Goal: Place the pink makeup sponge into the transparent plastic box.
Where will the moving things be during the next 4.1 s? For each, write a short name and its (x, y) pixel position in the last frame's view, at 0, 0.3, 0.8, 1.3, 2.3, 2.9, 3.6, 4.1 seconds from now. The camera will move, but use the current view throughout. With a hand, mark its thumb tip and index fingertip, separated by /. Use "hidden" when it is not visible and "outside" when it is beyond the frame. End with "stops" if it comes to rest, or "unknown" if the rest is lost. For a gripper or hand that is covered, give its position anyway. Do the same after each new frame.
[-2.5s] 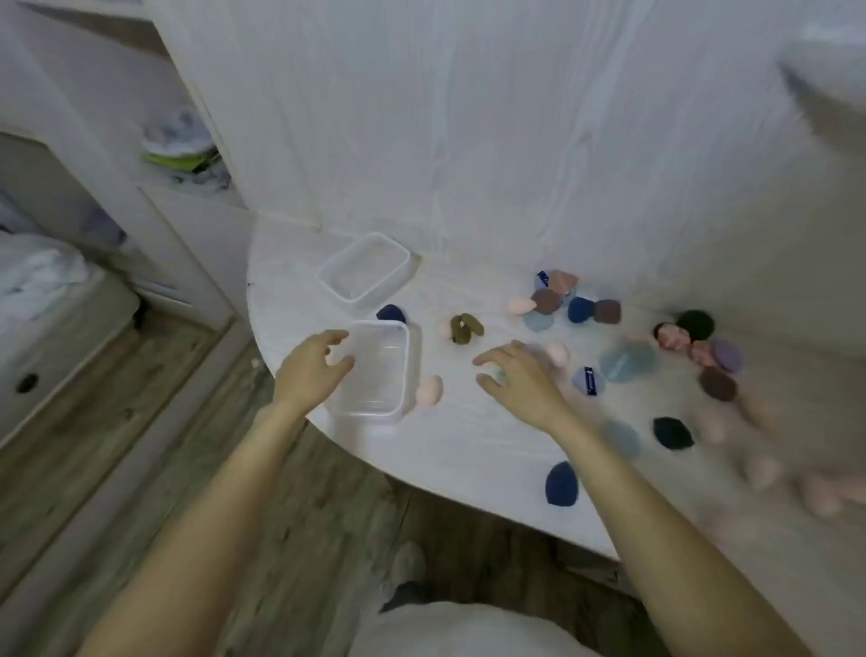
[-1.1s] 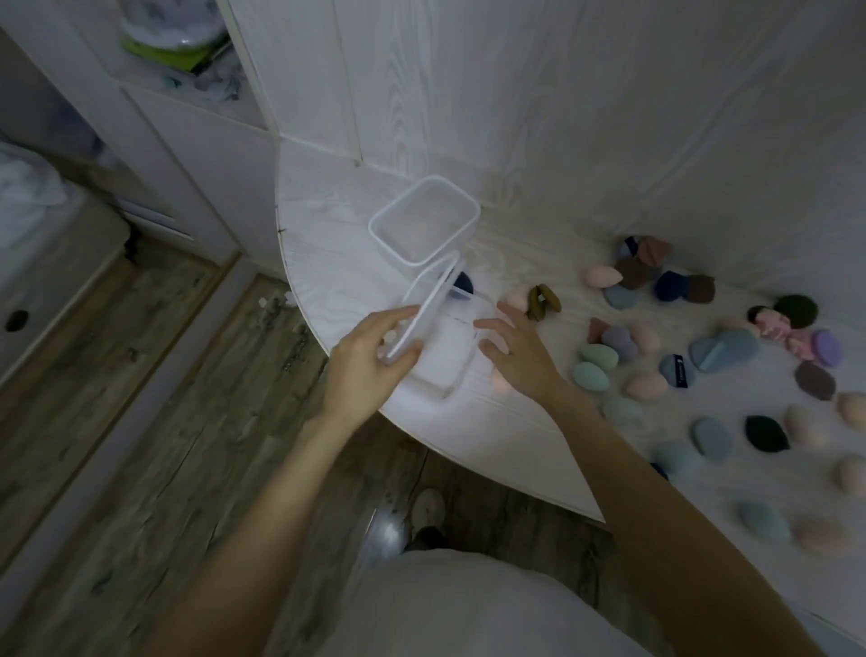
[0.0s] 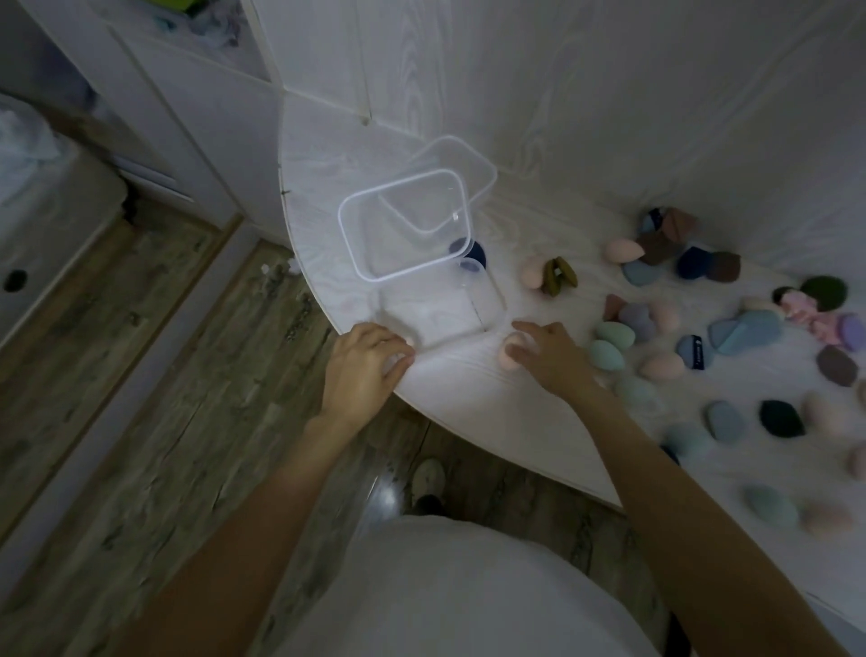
pink makeup sponge: (513, 352) (531, 310) (408, 323) (408, 327) (402, 331) (402, 331) hidden hidden
pink makeup sponge: (533, 275) (533, 275) (533, 275) (533, 275) (533, 275) (541, 275) (440, 291) (436, 319)
pink makeup sponge: (624, 251) (624, 251) (624, 251) (624, 251) (624, 251) (617, 258) (515, 284) (485, 290)
left hand: (408, 354)/(409, 352) (413, 335)/(394, 298) (410, 336)/(378, 298) (409, 337)/(377, 298) (514, 291)/(517, 254) (546, 282)/(549, 246) (447, 299)/(452, 279) (443, 339)/(437, 307)
right hand: (512, 348)/(515, 325) (524, 313)/(536, 295) (399, 326)/(407, 307) (410, 314)/(405, 310) (585, 294)/(574, 290) (638, 274)/(631, 260) (512, 290)/(518, 271) (492, 300)/(483, 273)

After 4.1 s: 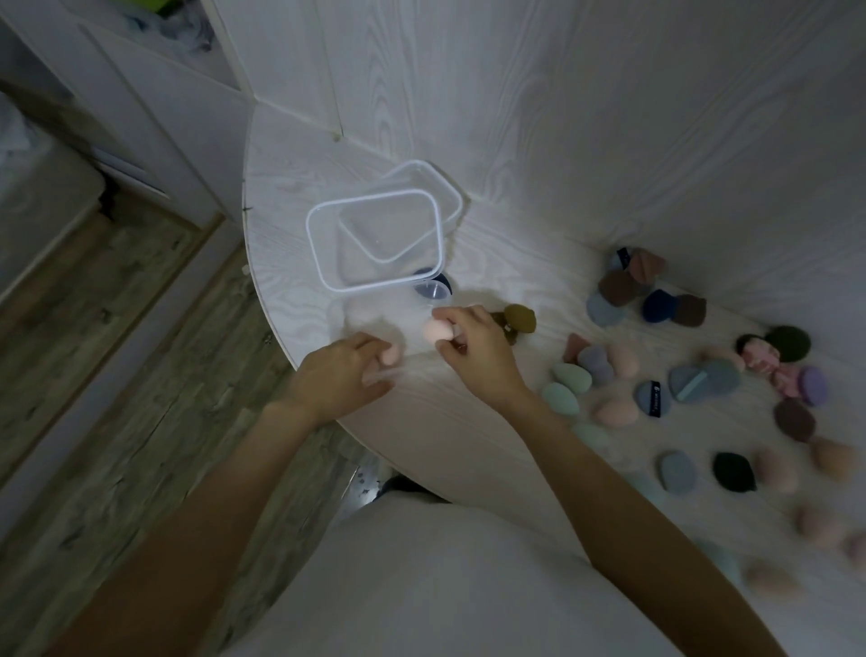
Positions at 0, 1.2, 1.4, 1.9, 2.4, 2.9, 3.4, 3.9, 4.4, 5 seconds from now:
transparent plastic box with hinged lid: (392, 322) (392, 322) (392, 322) (392, 322) (389, 330) (461, 331) (460, 330) (459, 322) stops
pink makeup sponge: (388, 355) (391, 369) (393, 371) (388, 390) hidden hidden hidden hidden hidden hidden
pink makeup sponge: (438, 329) (420, 330) (419, 333) (413, 367) (415, 358) (474, 365) (472, 367) (475, 360) stops
pink makeup sponge: (617, 412) (617, 412) (617, 412) (617, 412) (617, 412) (607, 410) (506, 347) (495, 360) stops
pink makeup sponge: (624, 359) (624, 359) (624, 359) (624, 359) (624, 359) (624, 359) (624, 359) (624, 359) (617, 358) (523, 327)
left hand: (391, 378)/(390, 343) (380, 361)/(390, 341) (386, 359)/(383, 355) (408, 400)/(391, 375) (391, 376)/(411, 342) (444, 388)/(471, 361) (449, 381)/(473, 357) (435, 386)/(462, 358) (435, 380)/(468, 356) (460, 382)/(464, 357)
right hand: (443, 341)/(436, 312) (427, 335)/(414, 319) (424, 338)/(413, 322) (414, 366)/(415, 352) (430, 353)/(428, 343) (625, 420)/(611, 405) (515, 363)/(520, 347) (489, 348)/(501, 345) (613, 356)/(599, 351) (530, 335)/(527, 312)

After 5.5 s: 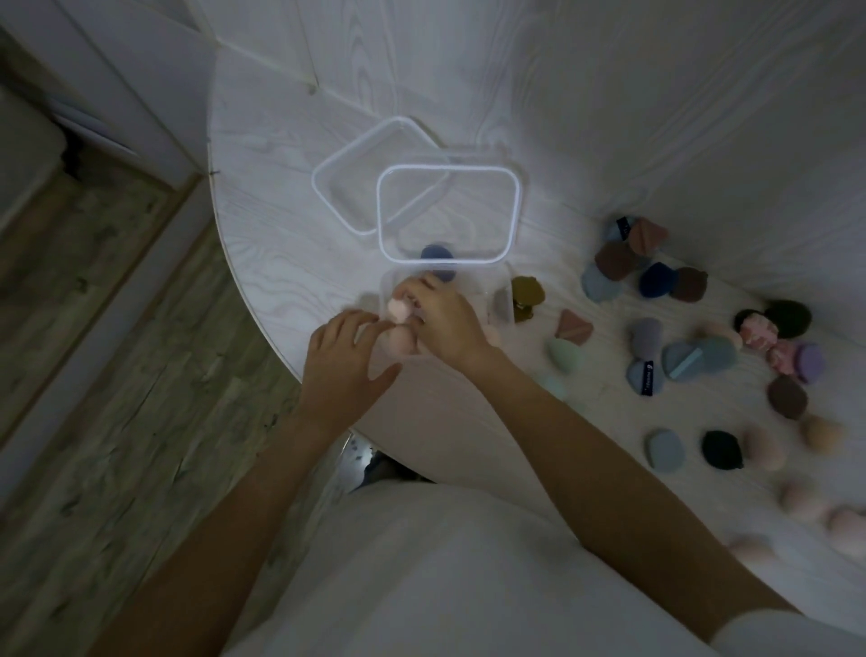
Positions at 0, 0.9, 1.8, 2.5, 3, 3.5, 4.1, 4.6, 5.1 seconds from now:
pink makeup sponge: (752, 551) (752, 551) (766, 567) (593, 421) (443, 294) (436, 315) stops
pink makeup sponge: (802, 500) (802, 500) (802, 500) (677, 439) (516, 319) (472, 297) (457, 308) stops
left hand: (398, 362)/(385, 327) (392, 329)/(387, 308) (761, 582)/(773, 536) (591, 441)/(600, 415) (445, 306)/(448, 283) (429, 326)/(437, 310) (430, 321)/(433, 305) (485, 308)/(489, 292) (727, 353)/(730, 330)
right hand: (410, 312)/(402, 295) (423, 303)/(413, 285) (848, 553)/(859, 525) (688, 452)/(692, 424) (518, 331)/(523, 308) (473, 299)/(479, 285) (462, 301)/(465, 301) (529, 309)/(520, 303) (796, 468)/(793, 455)

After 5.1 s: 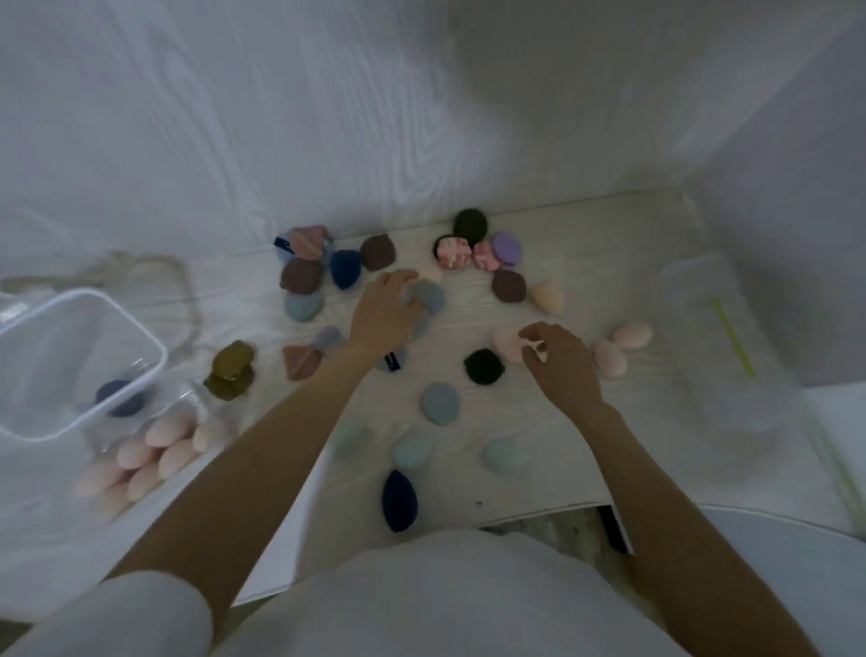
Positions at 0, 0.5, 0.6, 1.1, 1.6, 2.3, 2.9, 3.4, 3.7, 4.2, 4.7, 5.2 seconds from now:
pink makeup sponge: (428, 269) (430, 264) (413, 267) (89, 496) (89, 408) (185, 398) (204, 422) (213, 418) stops
pink makeup sponge: (509, 343) (502, 332) (497, 330) (228, 411) (189, 410) (190, 400) (191, 392) (192, 405) (200, 397) stops
pink makeup sponge: (609, 358) (609, 358) (609, 358) (609, 358) (609, 358) (609, 358) (609, 358) (609, 358) (609, 358) (609, 358) (609, 358) (631, 379)
left hand: (418, 296)/(414, 273) (441, 274)/(430, 252) (423, 285)/(413, 261) (105, 492)/(64, 488) (89, 427)/(72, 402) (172, 423)/(169, 408) (207, 446)/(199, 425) (230, 458)/(207, 428) (231, 460)/(207, 428) (272, 415)/(273, 389) (542, 324)/(563, 299) (615, 342)/(652, 331)
right hand: (527, 347)/(523, 336) (502, 335)/(504, 313) (495, 336)/(499, 314) (232, 428)/(223, 407) (212, 408)/(201, 421) (192, 410)/(201, 408) (218, 401)/(206, 400) (219, 405)/(212, 414) (211, 398)/(212, 393) (306, 392)/(304, 387) (617, 374)/(620, 347) (635, 392)/(642, 373)

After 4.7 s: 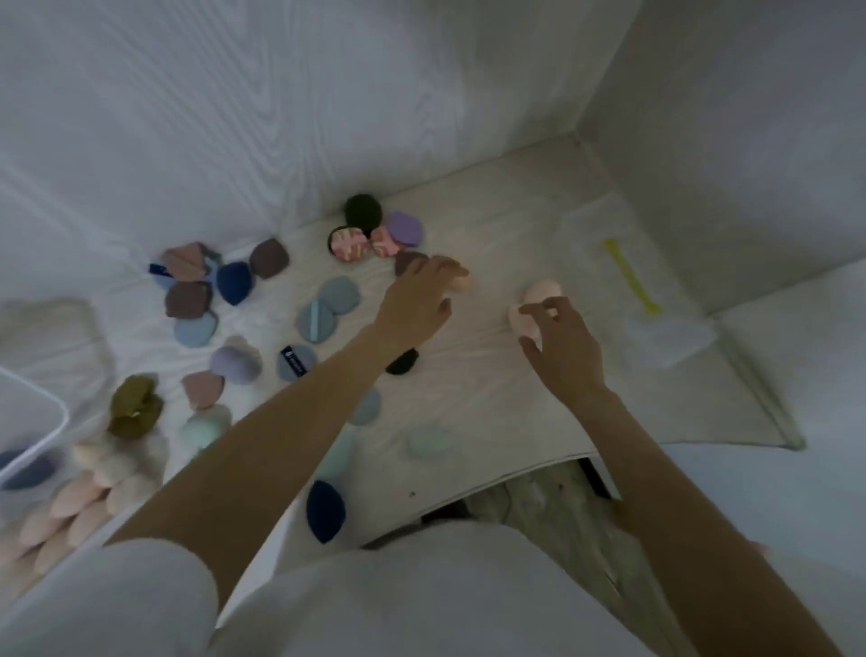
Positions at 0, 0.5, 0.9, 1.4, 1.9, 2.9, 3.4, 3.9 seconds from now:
pink makeup sponge: (524, 318) (547, 340) (476, 335) (73, 448) outside (38, 493) (60, 489) (38, 500)
pink makeup sponge: (544, 294) (547, 301) (395, 306) outside outside (2, 507) (50, 497) hidden
left hand: (442, 303)/(459, 273) (525, 306)/(560, 287) (397, 323)/(406, 288) outside outside (2, 529)/outside (54, 533)/(32, 537) (40, 516)/(59, 514)
right hand: (525, 339)/(525, 311) (550, 353)/(554, 332) (460, 345)/(466, 312) (98, 461)/(76, 445) (29, 482)/(25, 489) (61, 485)/(74, 488) (106, 481)/(95, 488) (68, 485)/(75, 486)

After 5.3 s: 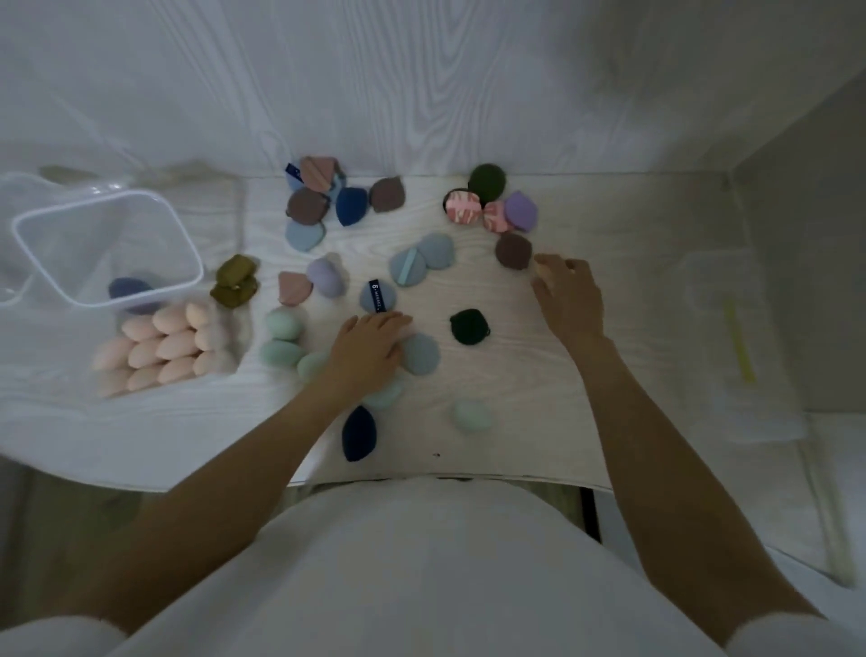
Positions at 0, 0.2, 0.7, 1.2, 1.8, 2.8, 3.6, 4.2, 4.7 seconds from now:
transparent plastic box with hinged lid: (157, 339) (157, 339) (157, 339) (157, 339) (154, 353) (158, 353) (118, 349) (152, 348) (156, 351)
pink makeup sponge: (112, 354) (112, 354) (112, 354) (100, 360) (96, 364) (90, 374) (93, 367) stops
peach makeup sponge: (544, 268) (478, 288) (126, 313) (84, 324) (82, 331) (94, 346) (69, 344) stops
left hand: (399, 340)/(407, 316) (363, 332)/(373, 307) (99, 376)/(101, 352) (93, 367)/(80, 368) (81, 368)/(90, 381) (73, 384)/(67, 353) outside (102, 383)/(76, 340) (97, 387)/(72, 352)
right hand: (535, 279)/(542, 254) (468, 293)/(470, 273) (133, 327)/(119, 299) (98, 329)/(97, 307) (104, 343)/(89, 333) (152, 370)/(138, 380) (123, 250)/(142, 228) (182, 401)/(163, 337) (183, 342)/(222, 316)

